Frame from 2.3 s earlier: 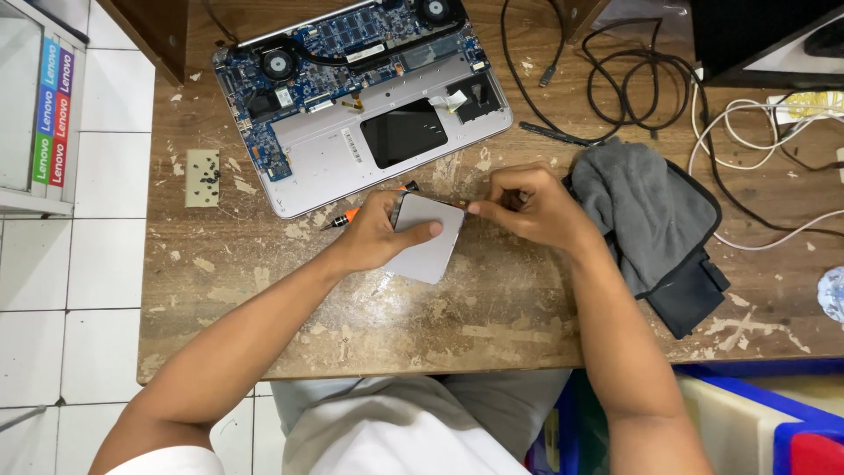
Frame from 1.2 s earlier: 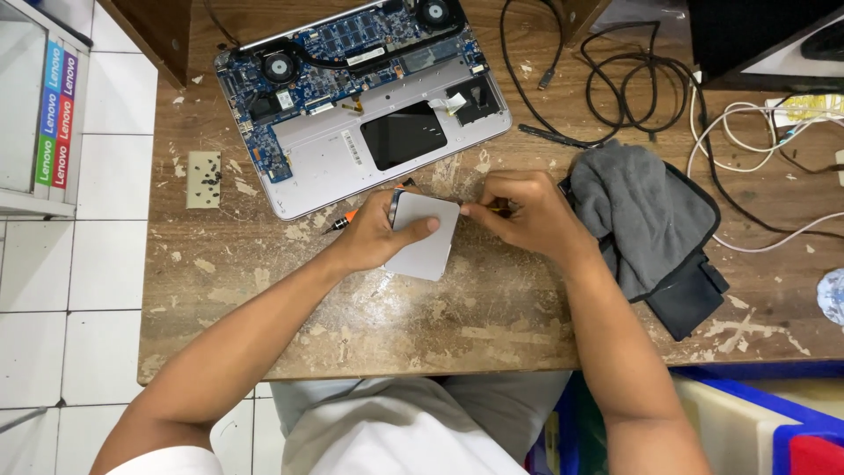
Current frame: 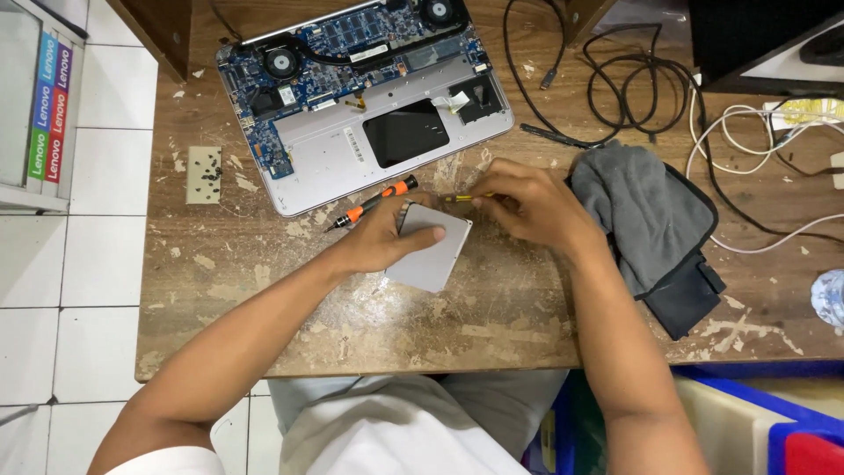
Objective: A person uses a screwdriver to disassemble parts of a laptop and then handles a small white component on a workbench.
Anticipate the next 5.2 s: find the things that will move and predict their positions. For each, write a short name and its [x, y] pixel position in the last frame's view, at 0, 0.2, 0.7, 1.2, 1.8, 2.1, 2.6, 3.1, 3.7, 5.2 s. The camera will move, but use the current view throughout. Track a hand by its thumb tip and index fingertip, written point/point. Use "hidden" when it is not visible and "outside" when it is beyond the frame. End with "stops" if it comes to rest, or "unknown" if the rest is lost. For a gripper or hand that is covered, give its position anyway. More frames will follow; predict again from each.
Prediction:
silver laptop touchpad: [429, 247] [428, 243] [421, 235] [423, 253] [419, 239] [421, 234] [414, 226] [411, 215] [413, 224] [415, 225]
small yellow-handled pry tool: [483, 197] [509, 201] [500, 206] [489, 216] [499, 216] [496, 209] [485, 218] [478, 224] [481, 198] [485, 200]
left hand: [446, 241]/[427, 242] [442, 229]/[424, 235] [446, 222]/[415, 229] [449, 250]/[423, 248] [446, 227]/[426, 228] [446, 218]/[419, 223] [435, 201]/[409, 214] [422, 183]/[402, 201] [426, 194]/[408, 208] [407, 183]/[412, 205]
right hand: [475, 203]/[469, 204] [486, 205]/[489, 206] [483, 210]/[486, 208] [471, 220]/[468, 219] [482, 218]/[478, 217] [478, 211]/[477, 210] [470, 222]/[469, 221] [464, 228]/[465, 228] [465, 201]/[463, 201] [470, 202]/[469, 205]

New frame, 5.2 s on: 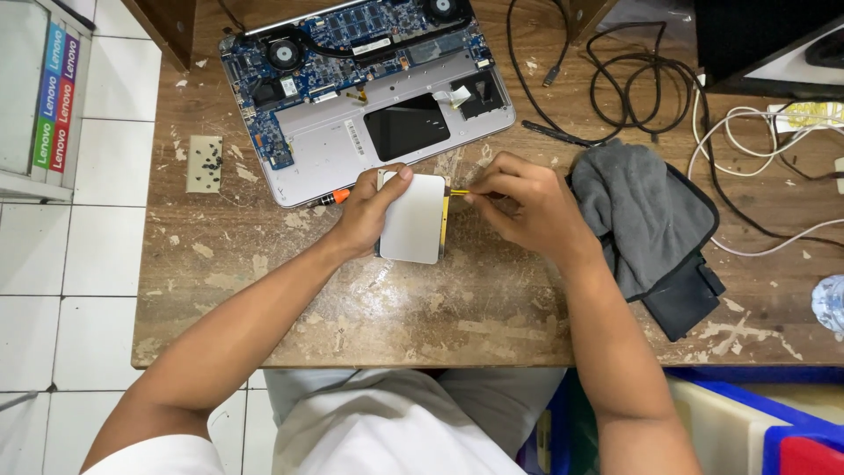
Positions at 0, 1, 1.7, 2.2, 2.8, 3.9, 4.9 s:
small yellow-handled pry tool: [483, 193] [487, 178] [528, 205] stops
left hand: [405, 175]/[410, 198] [398, 164]/[409, 186] [397, 160]/[405, 184] [403, 167]/[410, 193] [405, 165]/[409, 198] [443, 203]/[420, 199] [440, 200]/[420, 198]
right hand: [469, 195]/[467, 198] [475, 183]/[474, 181] [446, 206]/[447, 204] [442, 216]/[443, 210] [443, 215]/[448, 219] [454, 215]/[451, 212] [447, 214]/[454, 215]

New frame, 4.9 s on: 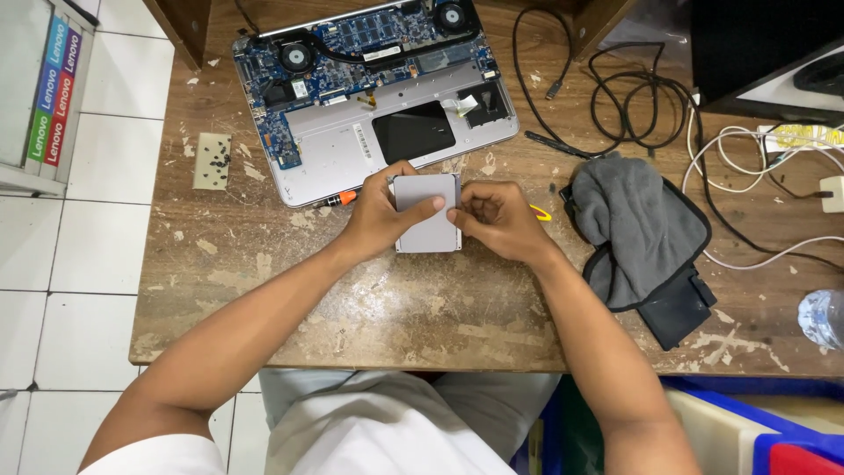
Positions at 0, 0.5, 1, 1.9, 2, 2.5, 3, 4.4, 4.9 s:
silver laptop touchpad: [427, 212] [445, 216] [445, 232] [438, 223] stops
small yellow-handled pry tool: [534, 211] [534, 211] [534, 211] [501, 181] [508, 185] [491, 196] [490, 196] [471, 206] [461, 205]
left hand: [446, 204]/[426, 201] [448, 216]/[444, 208] [451, 238]/[461, 210] [449, 233]/[454, 202] [449, 227]/[451, 197] [445, 229]/[450, 192] [441, 229]/[454, 191] [440, 234]/[457, 196] [443, 236]/[460, 199]
right hand: [452, 218]/[458, 219] [464, 200]/[464, 200] [450, 216]/[453, 213] [485, 181]/[483, 177] [490, 178]/[490, 182] [474, 194]/[487, 199] [471, 196]/[490, 201] [469, 200]/[491, 211] [456, 201]/[474, 212]

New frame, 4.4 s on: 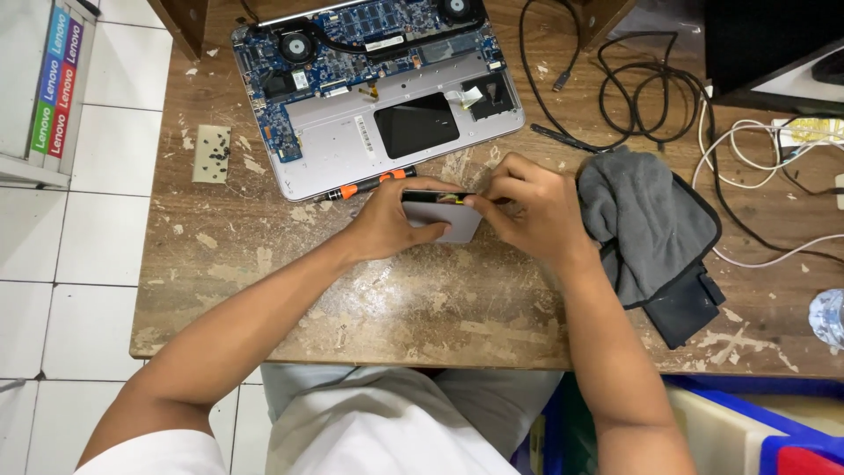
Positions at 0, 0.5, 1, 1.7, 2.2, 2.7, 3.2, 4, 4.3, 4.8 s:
small yellow-handled pry tool: [475, 201] [464, 200] [505, 192] [491, 200] [497, 199] [503, 189] [505, 187] [506, 194] [503, 190] [514, 181]
left hand: [443, 229]/[461, 190] [446, 231]/[463, 193] [446, 224]/[459, 183] [446, 228]/[462, 190] [446, 227]/[462, 189] [444, 224]/[457, 183] [445, 223]/[457, 182] [443, 217]/[447, 172] [449, 235]/[460, 198] [449, 228]/[460, 187]
right hand: [473, 195]/[496, 205] [459, 195]/[478, 207] [490, 190]/[514, 197] [478, 197]/[500, 207] [484, 198]/[507, 206] [487, 186]/[510, 196] [486, 186]/[511, 196] [491, 192]/[513, 198] [494, 183]/[514, 190] [492, 168]/[509, 183]

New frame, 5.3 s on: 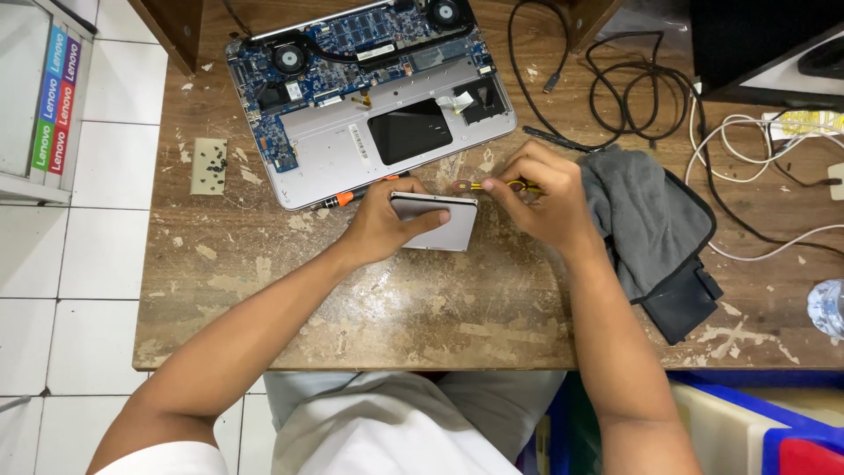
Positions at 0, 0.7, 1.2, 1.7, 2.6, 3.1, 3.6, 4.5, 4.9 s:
small yellow-handled pry tool: [501, 186] [497, 188] [492, 193] [493, 195] [491, 197] [485, 198] [493, 197] [489, 197] [486, 200]
left hand: [448, 218]/[436, 211] [449, 217]/[429, 219] [450, 223]/[446, 196] [451, 229]/[448, 192] [449, 227]/[434, 199] [447, 226]/[429, 206] [446, 226]/[428, 206] stops
right hand: [479, 174]/[497, 188] [476, 179]/[493, 190] [471, 186]/[487, 196] [477, 194]/[497, 200] [474, 192]/[489, 198] [468, 195]/[484, 200] [476, 197]/[494, 201] [475, 202]/[499, 205] [472, 201]/[494, 209]

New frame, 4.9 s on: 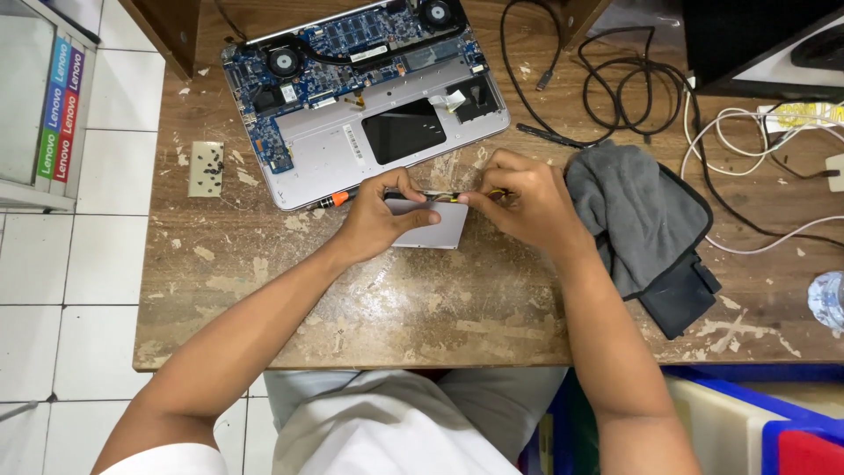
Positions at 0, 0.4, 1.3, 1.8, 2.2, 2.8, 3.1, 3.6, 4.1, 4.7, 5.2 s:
small yellow-handled pry tool: [479, 197] [494, 198] [483, 194] [484, 199] [462, 202] [471, 199] [481, 198] [462, 200] [482, 189] [491, 186] [501, 189]
left hand: [438, 218]/[417, 205] [429, 204]/[405, 195] [436, 216]/[415, 203] [439, 222]/[421, 208] [441, 229]/[423, 208] [448, 230]/[430, 197] [449, 230]/[434, 194] [446, 233]/[437, 189] [445, 225]/[438, 185] [443, 221]/[436, 179] [437, 215]/[426, 171]
right hand: [465, 198]/[488, 206] [478, 202]/[500, 207] [471, 197]/[494, 203] [468, 199]/[494, 203] [449, 198]/[470, 207] [458, 201]/[481, 209] [466, 203]/[491, 208] [445, 199]/[469, 209] [465, 186]/[487, 194] [477, 186]/[498, 197] [484, 189]/[508, 194]

